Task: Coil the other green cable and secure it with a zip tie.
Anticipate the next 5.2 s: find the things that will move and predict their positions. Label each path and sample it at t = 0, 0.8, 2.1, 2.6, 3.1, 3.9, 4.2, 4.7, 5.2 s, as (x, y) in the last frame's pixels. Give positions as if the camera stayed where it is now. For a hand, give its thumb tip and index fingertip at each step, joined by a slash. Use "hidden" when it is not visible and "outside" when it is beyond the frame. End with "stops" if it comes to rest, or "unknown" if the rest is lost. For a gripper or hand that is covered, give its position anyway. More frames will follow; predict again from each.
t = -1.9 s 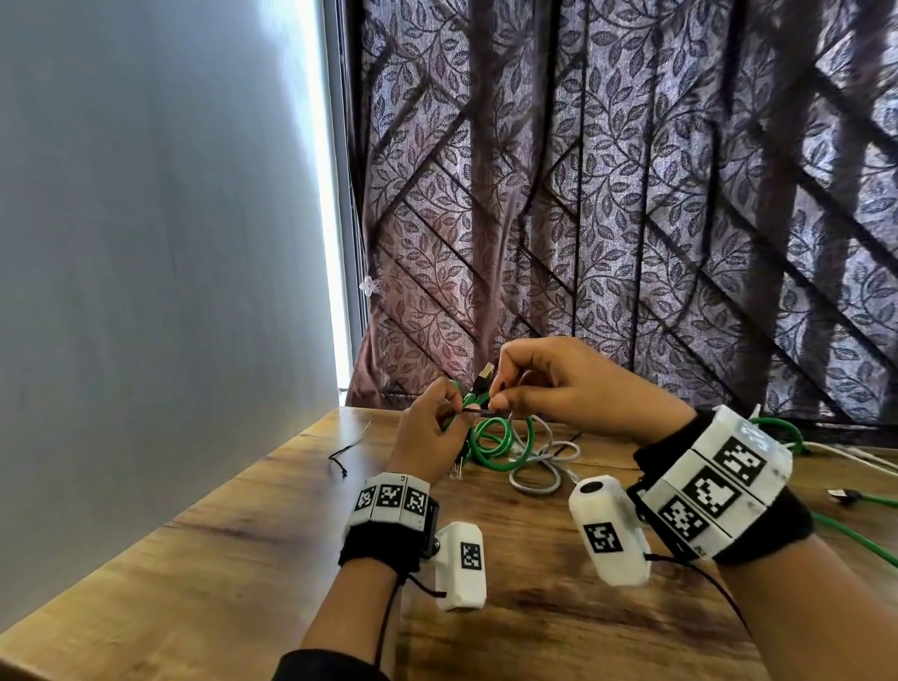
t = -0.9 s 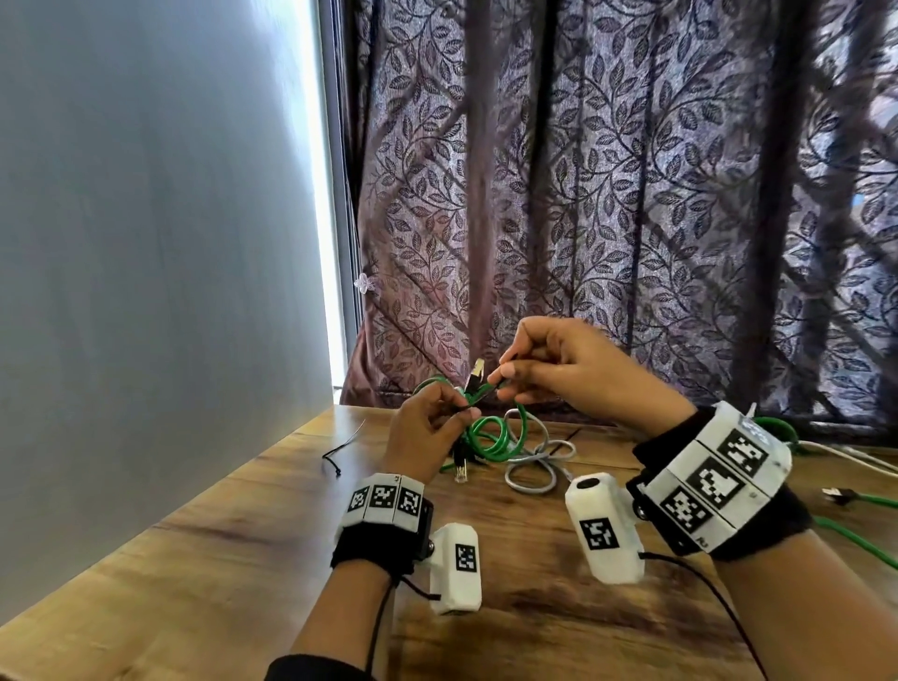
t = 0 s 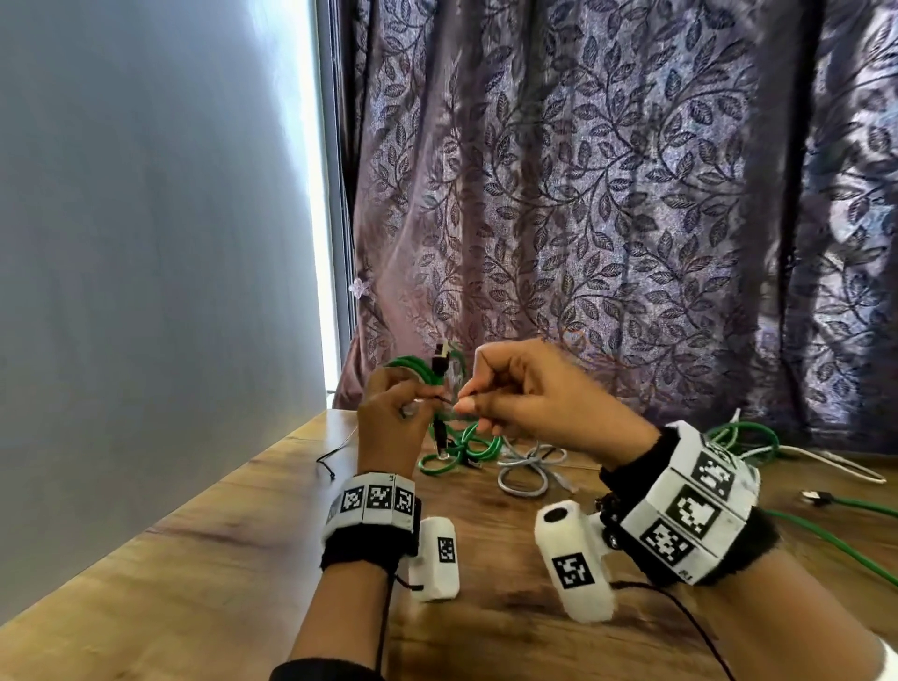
green cable: (425, 382) (436, 367) (864, 382) (630, 434) (601, 424) stops
green cable: (800, 513) (800, 513) (800, 513) (800, 513) (800, 513) (800, 513) (807, 517) (836, 279) (834, 181)
white cable: (779, 449) (779, 449) (779, 449) (779, 449) (779, 449) (779, 449) (779, 449) (809, 398) (779, 453)
left hand: (432, 401)/(436, 388) (458, 401)/(461, 397) (608, 396)/(608, 387) (574, 393)/(578, 390) (599, 402)/(602, 399) (622, 417)/(627, 415) (626, 418)/(633, 417) (624, 421)/(631, 421) (635, 412)/(630, 406)
right hand: (461, 406)/(479, 402) (465, 405)/(460, 431) (795, 375)/(810, 343) (611, 426)/(610, 401) (814, 486)/(820, 477) (747, 448)/(788, 464) (842, 578)/(861, 564) (893, 156)/(889, 178) outside

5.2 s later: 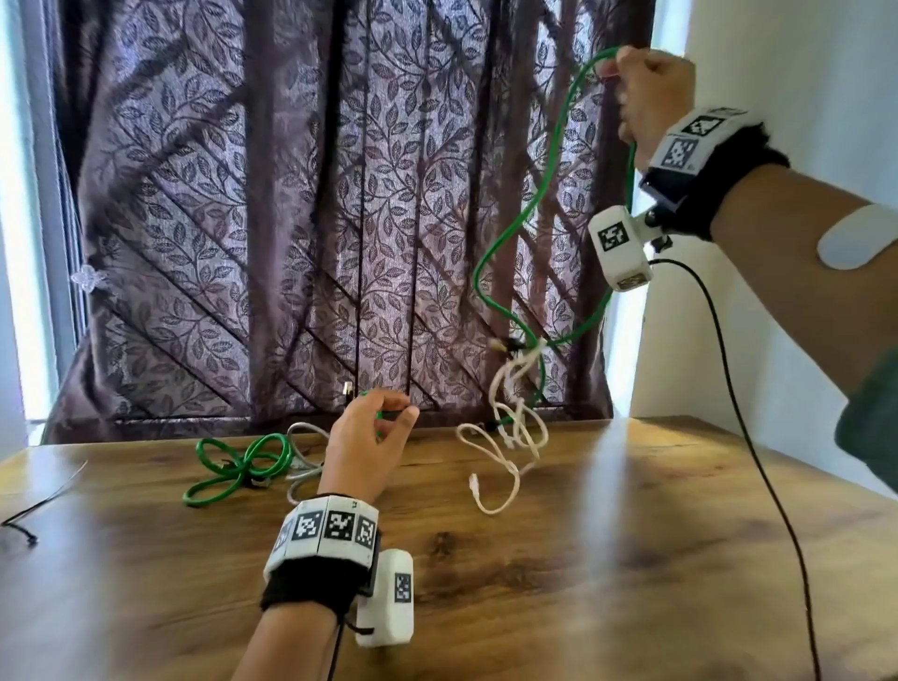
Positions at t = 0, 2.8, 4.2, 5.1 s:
green cable: (540, 225) (324, 409) (348, 432) (166, 530)
white cable: (508, 428) (609, 439) stops
left hand: (413, 408)/(409, 402) (353, 367)/(360, 379) (337, 437)/(277, 357) (304, 392)/(295, 405)
right hand: (622, 50)/(598, 69) (531, 417)/(545, 410) (396, 381)/(371, 392) (368, 384)/(367, 403)

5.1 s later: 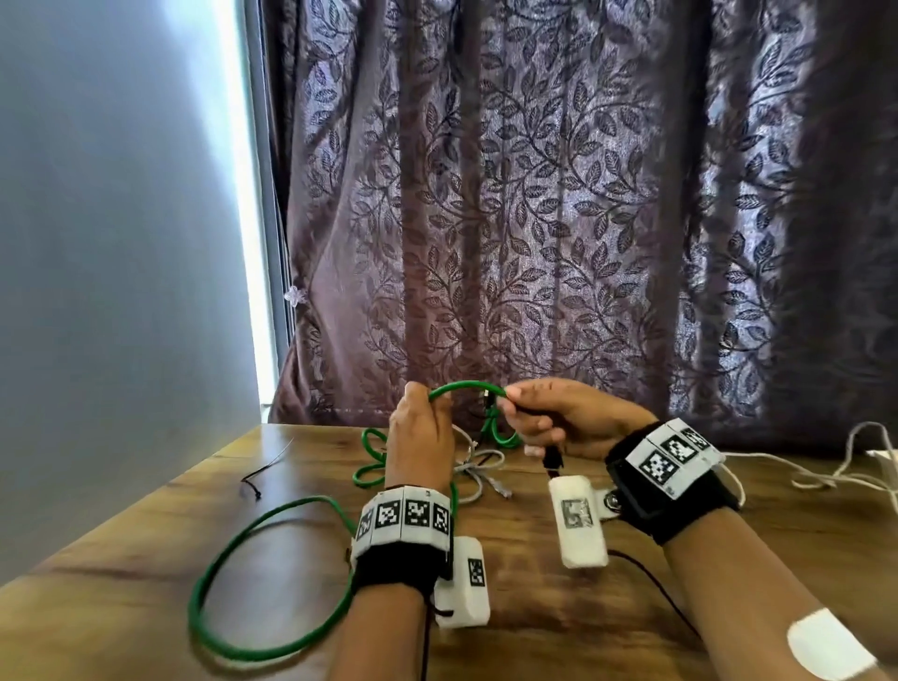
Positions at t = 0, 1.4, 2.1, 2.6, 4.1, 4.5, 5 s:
green cable: (330, 506) (466, 420) (508, 382) (494, 413) (525, 354) (538, 393) (515, 445)
left hand: (442, 393)/(434, 404) (448, 366)/(454, 377) (563, 470)/(554, 479) (442, 378)/(424, 416) (517, 441)/(506, 419) (547, 462)/(568, 449) (503, 410)/(501, 406)
right hand: (500, 387)/(499, 406) (487, 366)/(474, 388) (502, 392)/(493, 387) (503, 364)/(500, 392) (517, 327)/(508, 309) (519, 415)/(513, 386) (508, 422)/(501, 420)

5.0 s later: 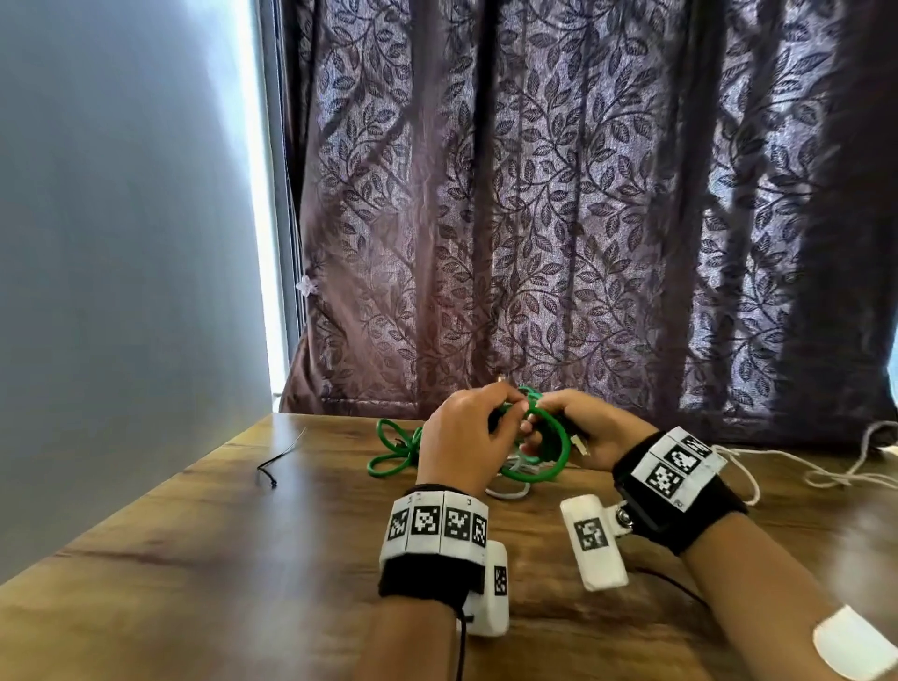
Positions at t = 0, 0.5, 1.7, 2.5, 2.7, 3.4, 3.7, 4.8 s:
green cable: (536, 438) (518, 423) (533, 434) (515, 439) (463, 413) (235, 418) (223, 420) (413, 434)
black zip tie: (272, 462) (272, 462) (272, 462) (272, 462) (272, 462) hidden hidden (403, 396)
left hand: (526, 403)/(523, 400) (509, 385)/(485, 369) (514, 397)/(526, 407) (495, 381)/(497, 424) (441, 366)/(452, 398) (194, 379)/(217, 412) (175, 381)/(202, 404) (402, 388)/(414, 390)
right hand: (527, 416)/(522, 413) (503, 368)/(509, 389) (519, 398)/(521, 388) (496, 408)/(500, 391) (500, 374)/(503, 356) (285, 485)/(270, 459) (264, 496)/(264, 489) (414, 402)/(413, 397)

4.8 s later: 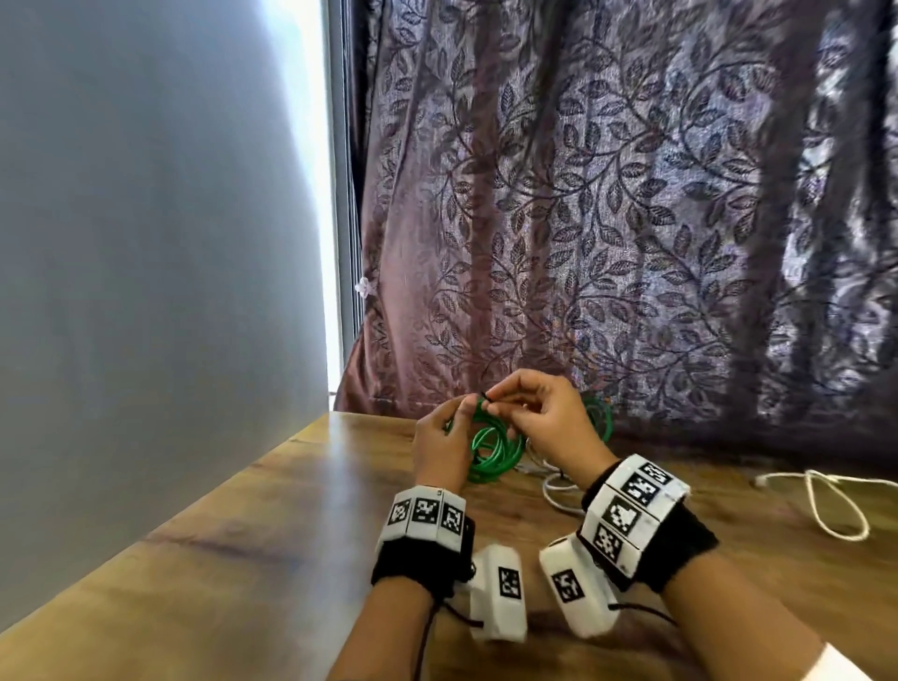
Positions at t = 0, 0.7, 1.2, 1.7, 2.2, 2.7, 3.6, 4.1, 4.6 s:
green cable: (488, 442) (477, 437) (480, 431) (509, 426) (507, 430) (527, 464) (483, 441) (475, 438) (477, 452)
black zip tie: (480, 403) (477, 432) (461, 380) (495, 341) (493, 346) (605, 407) (528, 499) (458, 414) (493, 397)
left hand: (478, 395)/(489, 397) (473, 392)/(478, 388) (457, 389)/(475, 402) (490, 382)/(510, 396) (491, 385)/(504, 400) (535, 421)/(543, 425) (471, 399)/(476, 391) (450, 396)/(456, 396) (467, 403)/(467, 402)
right hand: (490, 409)/(491, 404) (496, 439)/(482, 441) (494, 388)/(495, 385) (523, 378)/(493, 417) (518, 392)/(488, 435) (547, 437)/(523, 426) (516, 408)/(507, 387) (483, 429)/(472, 417) (498, 372)/(492, 380)

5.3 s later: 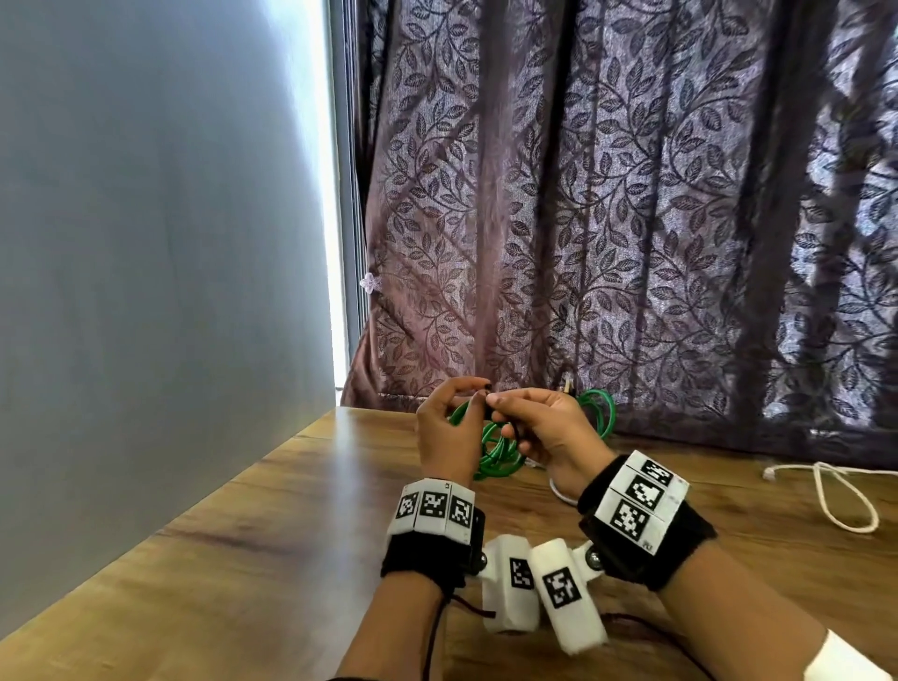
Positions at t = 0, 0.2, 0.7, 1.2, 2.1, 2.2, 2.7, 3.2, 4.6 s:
green cable: (491, 442) (493, 442) (494, 439) (493, 435) (492, 435) (492, 435) (494, 435) (495, 437) (520, 452)
black zip tie: (494, 402) (496, 399) (513, 405) (517, 404) (507, 405) (506, 406) (512, 405) (515, 404) (536, 396)
left hand: (486, 391)/(492, 381) (491, 389)/(495, 379) (493, 388)/(500, 382) (496, 390)/(498, 384) (482, 385)/(488, 375) (484, 385)/(490, 376) (491, 385)/(499, 377) (492, 385)/(500, 377) (521, 402)/(529, 382)
right hand: (488, 397)/(491, 401) (492, 393)/(493, 398) (500, 390)/(497, 393) (503, 390)/(502, 392) (503, 393)/(494, 385) (499, 394)/(495, 392) (504, 390)/(501, 393) (505, 389)/(504, 392) (533, 373)/(537, 369)

